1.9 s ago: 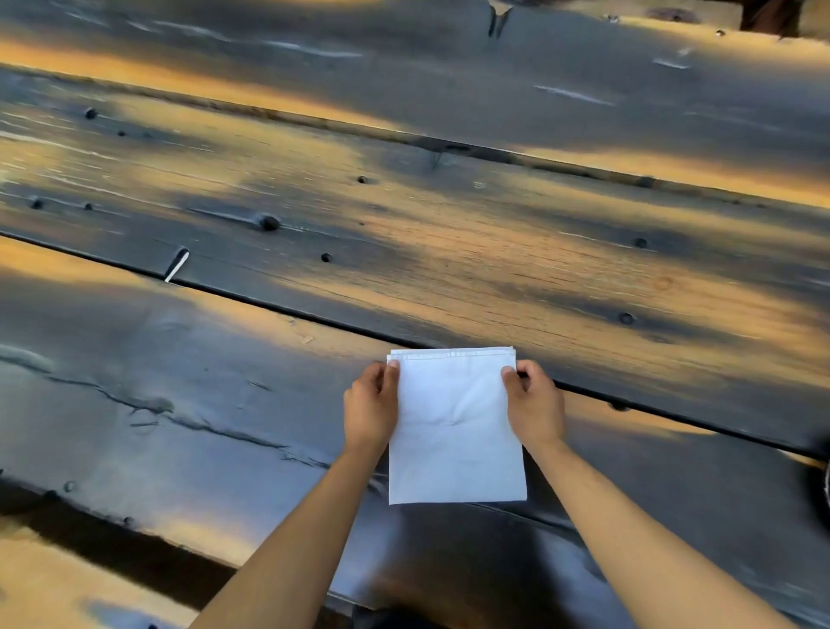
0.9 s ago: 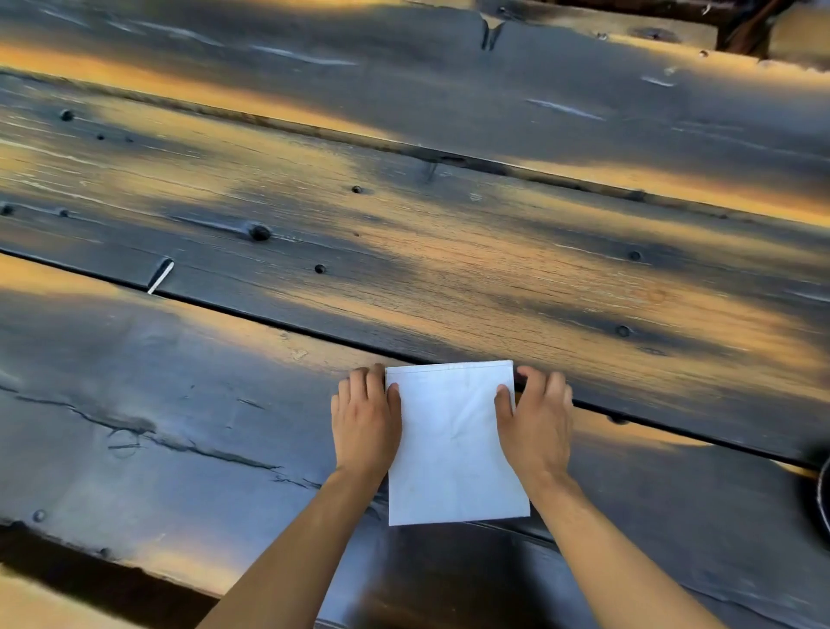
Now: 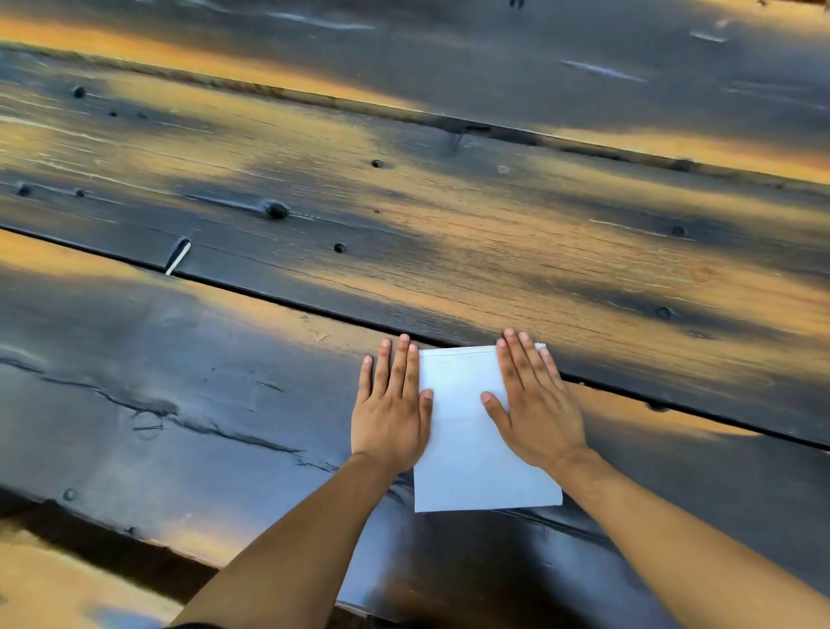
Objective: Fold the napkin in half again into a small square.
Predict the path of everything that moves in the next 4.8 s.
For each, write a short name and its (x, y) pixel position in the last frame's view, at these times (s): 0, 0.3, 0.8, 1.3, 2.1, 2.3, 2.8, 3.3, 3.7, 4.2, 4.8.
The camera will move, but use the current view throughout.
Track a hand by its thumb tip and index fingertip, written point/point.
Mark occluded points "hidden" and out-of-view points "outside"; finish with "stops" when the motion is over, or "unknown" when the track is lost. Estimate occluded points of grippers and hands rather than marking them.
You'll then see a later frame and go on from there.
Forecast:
left hand: (424, 388)/(404, 346) (424, 388)/(405, 345) (423, 388)/(405, 345) (424, 390)/(408, 345) (453, 464)/(420, 414) (438, 456)/(398, 414) (474, 459)/(451, 408) (521, 413)/(506, 365) (454, 408)/(425, 357) (468, 414)/(439, 362) (423, 520)/(415, 505)
right hand: (488, 391)/(509, 342) (487, 384)/(512, 341) (478, 410)/(495, 361) (518, 416)/(528, 371) (537, 453)/(546, 406) (537, 453)/(547, 407) (537, 454)/(546, 407) (532, 419)/(530, 376) (531, 418)/(533, 372) (508, 407)/(524, 358) (556, 523)/(553, 492)

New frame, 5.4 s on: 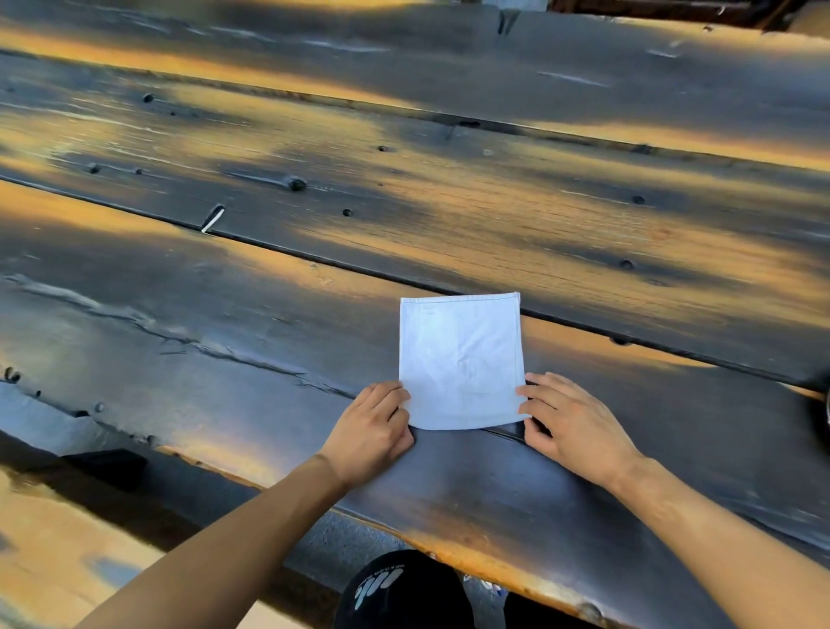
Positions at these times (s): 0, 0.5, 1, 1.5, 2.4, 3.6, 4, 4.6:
white cloth napkin: (462, 362) (463, 383) (460, 374) stops
left hand: (403, 417)/(399, 417) (394, 387)/(389, 401) (392, 344)/(387, 361) (399, 351)/(392, 359) (417, 348)/(403, 331) (454, 364)/(434, 319) (508, 376)/(503, 338) (439, 364)/(418, 323)
right hand: (531, 424)/(527, 416) (538, 397)/(537, 401) (521, 340)/(524, 347) (522, 341)/(523, 345) (517, 344)/(525, 329) (495, 371)/(508, 331) (518, 381)/(521, 341) (521, 380)/(522, 343)

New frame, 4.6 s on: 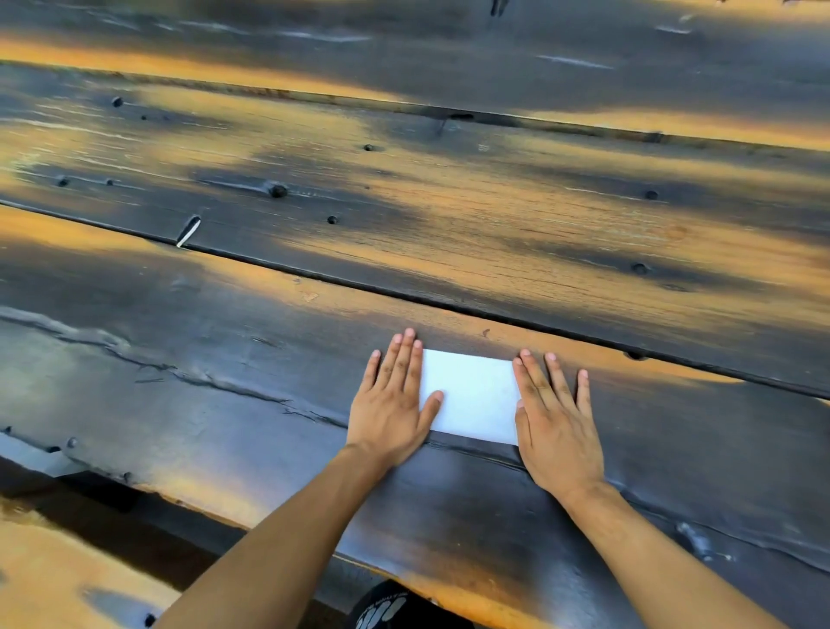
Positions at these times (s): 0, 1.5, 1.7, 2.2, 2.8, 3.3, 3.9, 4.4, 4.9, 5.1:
white cloth napkin: (469, 396) (469, 396) (469, 396) (456, 390) (449, 410) (481, 421) (471, 414) (469, 393) stops
left hand: (436, 388)/(412, 342) (426, 392)/(407, 342) (422, 391)/(401, 342) (494, 446)/(498, 434) (456, 448)/(464, 445) (443, 461)/(458, 456) (440, 454)/(443, 445) (430, 372)/(422, 384) (435, 367)/(419, 384) (431, 369)/(413, 386)
right hand: (527, 403)/(526, 361) (471, 399)/(495, 351) (485, 426)/(485, 376) (507, 436)/(508, 428) (517, 445)/(509, 424) (528, 474)/(525, 471) (513, 448)/(507, 430) (501, 378)/(505, 391) (492, 381)/(507, 362) (494, 382)/(509, 363)

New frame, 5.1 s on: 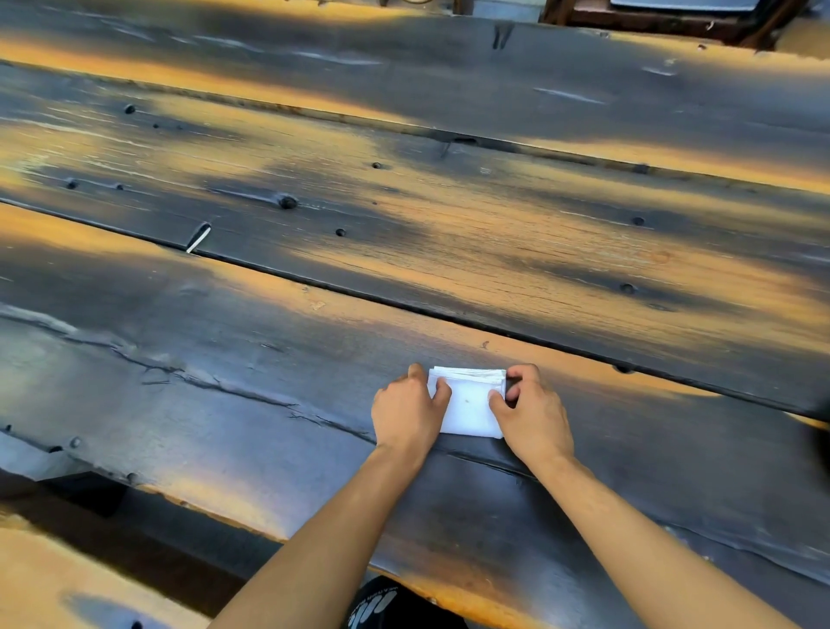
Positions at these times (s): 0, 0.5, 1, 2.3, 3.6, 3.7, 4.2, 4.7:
left hand: (435, 377)/(417, 393) (386, 382)/(365, 350) stops
right hand: (493, 391)/(508, 373) (459, 389)/(481, 350) (459, 394)/(485, 352) (401, 378)/(422, 332) (417, 397)/(435, 346) (415, 391)/(435, 343) (394, 374)/(415, 333) (498, 383)/(512, 359)

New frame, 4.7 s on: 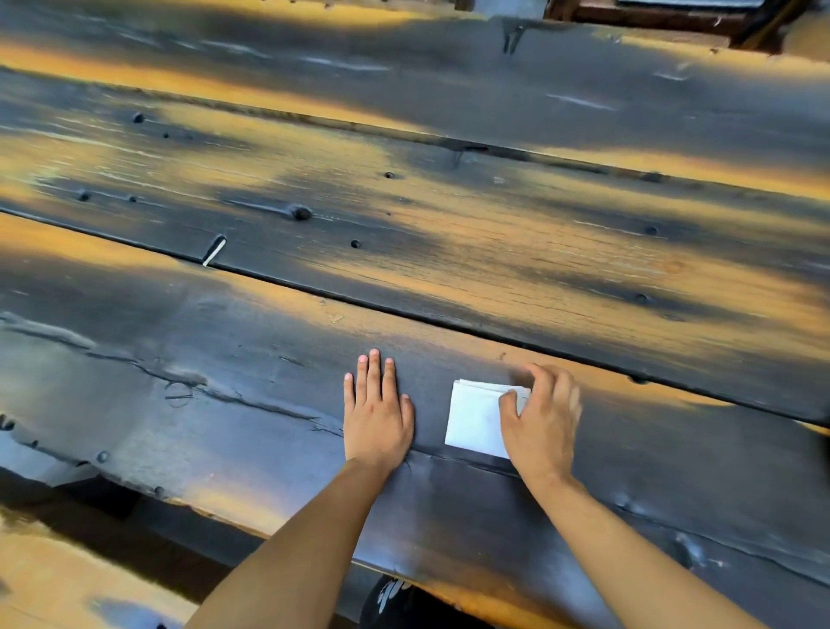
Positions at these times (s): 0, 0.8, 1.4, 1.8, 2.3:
white cloth napkin: (488, 419) (554, 477) (787, 453) (770, 417) (760, 424)
left hand: (400, 394)/(385, 367) (507, 443)/(510, 452) (707, 429)/(726, 427) (707, 407)/(721, 399) (694, 432)/(689, 438)
right hand: (517, 396)/(529, 372) (572, 474)/(573, 483) (787, 450)/(776, 438) (783, 423)/(769, 411) (823, 468)/(806, 460)

